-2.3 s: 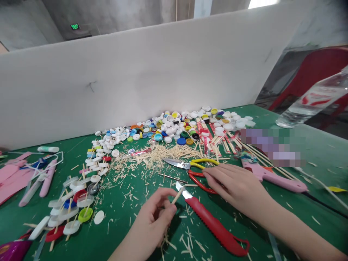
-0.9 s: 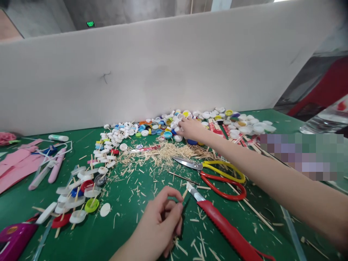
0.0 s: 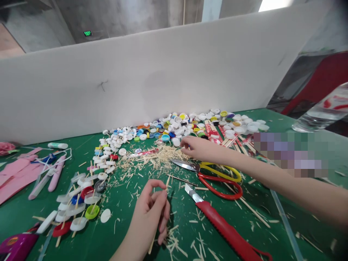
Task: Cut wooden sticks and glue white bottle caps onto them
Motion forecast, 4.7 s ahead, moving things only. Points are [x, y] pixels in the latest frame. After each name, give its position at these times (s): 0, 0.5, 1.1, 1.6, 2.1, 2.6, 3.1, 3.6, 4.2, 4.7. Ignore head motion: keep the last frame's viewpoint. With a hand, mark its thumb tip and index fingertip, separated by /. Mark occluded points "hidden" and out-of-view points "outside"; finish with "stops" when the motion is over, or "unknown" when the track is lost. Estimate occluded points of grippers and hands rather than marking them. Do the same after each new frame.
thin wooden stick: [162, 207] [162, 208] [157, 202] [148, 190] [151, 186] [154, 182] [157, 178] [152, 171] [159, 180] [163, 183]
white bottle cap: hidden [180, 143] [186, 137] [183, 158] [179, 188] [180, 192] [170, 189] [155, 174] [166, 193] [169, 199]
left hand: [168, 188]/[166, 188] [168, 188]/[165, 190] [162, 184]/[160, 185] [152, 178]/[149, 178] [149, 182]/[157, 182] [158, 184]/[159, 184] [173, 202]/[168, 190] [153, 177]/[155, 182] [168, 200]/[166, 194] [172, 208]/[172, 195]
right hand: [182, 148]/[182, 148] [178, 145]/[177, 143] [178, 141]/[178, 135] [166, 186]/[181, 196] [161, 182]/[157, 196] [159, 177]/[162, 196] [157, 181]/[156, 192] [166, 173]/[159, 179] [197, 253]/[177, 221] outside/[193, 239]

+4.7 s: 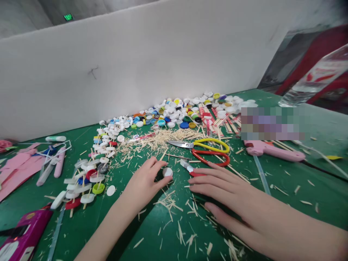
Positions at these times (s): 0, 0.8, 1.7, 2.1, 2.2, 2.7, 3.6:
thin wooden stick: [162, 158] [151, 152] [148, 148] hidden hidden hidden [137, 143]
thin metal awl: [178, 157] [178, 157] [172, 164] [169, 167] [169, 170] hidden hidden
left hand: [171, 176]/[170, 168] [155, 158]/[156, 164] [146, 162]/[154, 157] [144, 158]/[150, 155] [144, 158]/[151, 156] [147, 159]/[153, 156] [142, 155]/[147, 152]
right hand: [207, 206]/[188, 193] [232, 149]/[217, 146] [178, 150]/[177, 148] [176, 164]/[175, 168] [177, 168]/[176, 173] [169, 165]/[175, 171] [160, 165]/[170, 170]

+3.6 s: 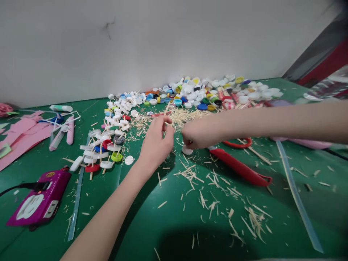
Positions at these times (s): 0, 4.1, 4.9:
thin wooden stick: [165, 114] hidden [212, 148]
white bottle cap: [187, 150] [199, 156] [198, 150]
left hand: [170, 127]/[174, 125] [207, 158]/[202, 151] [209, 152]/[205, 142]

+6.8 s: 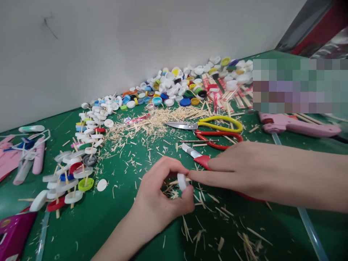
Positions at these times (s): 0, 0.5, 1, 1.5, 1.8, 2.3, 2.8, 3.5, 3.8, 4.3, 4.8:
thin wooden stick: [189, 179] [189, 186] [194, 165] [199, 173] [197, 173] [195, 175] [193, 177] [193, 177] [194, 179] [185, 143] [183, 143]
white bottle cap: [182, 182] [180, 188] [171, 171] [160, 185] [170, 177] [180, 177] [179, 175] [185, 176] [187, 180] [164, 160] [163, 161]
left hand: [189, 186]/[189, 176] [183, 192]/[179, 181] [169, 172]/[171, 160] [167, 190]/[166, 182] [173, 182]/[174, 170] [184, 183]/[183, 167] [184, 180]/[180, 166] [190, 182]/[187, 169] [190, 188]/[192, 172] [169, 165]/[163, 154] [166, 166]/[164, 155]
right hand: [220, 173]/[189, 177] [224, 179]/[195, 180] [248, 162]/[207, 160] [247, 171]/[204, 166] [247, 168]/[203, 165] unknown

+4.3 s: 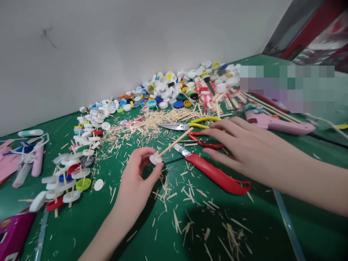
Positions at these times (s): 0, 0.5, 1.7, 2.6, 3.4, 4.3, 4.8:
thin wooden stick: [175, 142] [178, 149] hidden hidden hidden [170, 137] [170, 137]
white bottle cap: [156, 159] [154, 159] [150, 153] [151, 158] hidden hidden hidden
scissors with red and yellow handles: [188, 128] [189, 128] [192, 152] [189, 154] [193, 140] stops
left hand: [160, 163]/[155, 153] [157, 164]/[155, 154] [154, 155]/[149, 147] [156, 160]/[143, 148] [135, 157]/[143, 138] [172, 222]/[184, 193] unknown
right hand: [207, 151]/[202, 135] [211, 135]/[207, 130] [212, 191]/[208, 159] [198, 178]/[205, 161] [199, 154]/[211, 149] [203, 153]/[210, 140] [203, 158]/[206, 139]

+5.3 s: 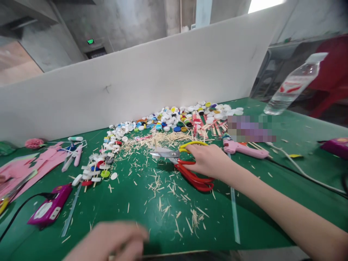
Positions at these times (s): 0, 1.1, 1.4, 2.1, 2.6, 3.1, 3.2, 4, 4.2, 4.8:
thin wooden stick: [157, 142] hidden hidden [155, 154] hidden hidden hidden hidden hidden hidden
white bottle cap: hidden [151, 154] [152, 153] hidden hidden hidden hidden [159, 155] [159, 156] hidden
scissors with red and yellow handles: [179, 154] [177, 155] [177, 155] [172, 163] [171, 168] [175, 159] [178, 153] [178, 155] [178, 157] [176, 159]
left hand: [139, 216]/[147, 189] [153, 154]/[148, 146] [156, 154]/[155, 159] [161, 161]/[153, 156] [161, 160]/[153, 164] [158, 156]/[152, 149] [158, 155]/[150, 145] [161, 157]/[161, 154] [161, 158]/[161, 158] [153, 155]/[152, 151]
right hand: [182, 162]/[186, 152] [177, 164]/[185, 157] [177, 168]/[186, 159] [178, 170]/[183, 163] [176, 175]/[181, 167] [176, 166]/[185, 160] [177, 161]/[187, 158] [175, 167]/[184, 159] [175, 164]/[185, 162] [182, 164]/[186, 158]

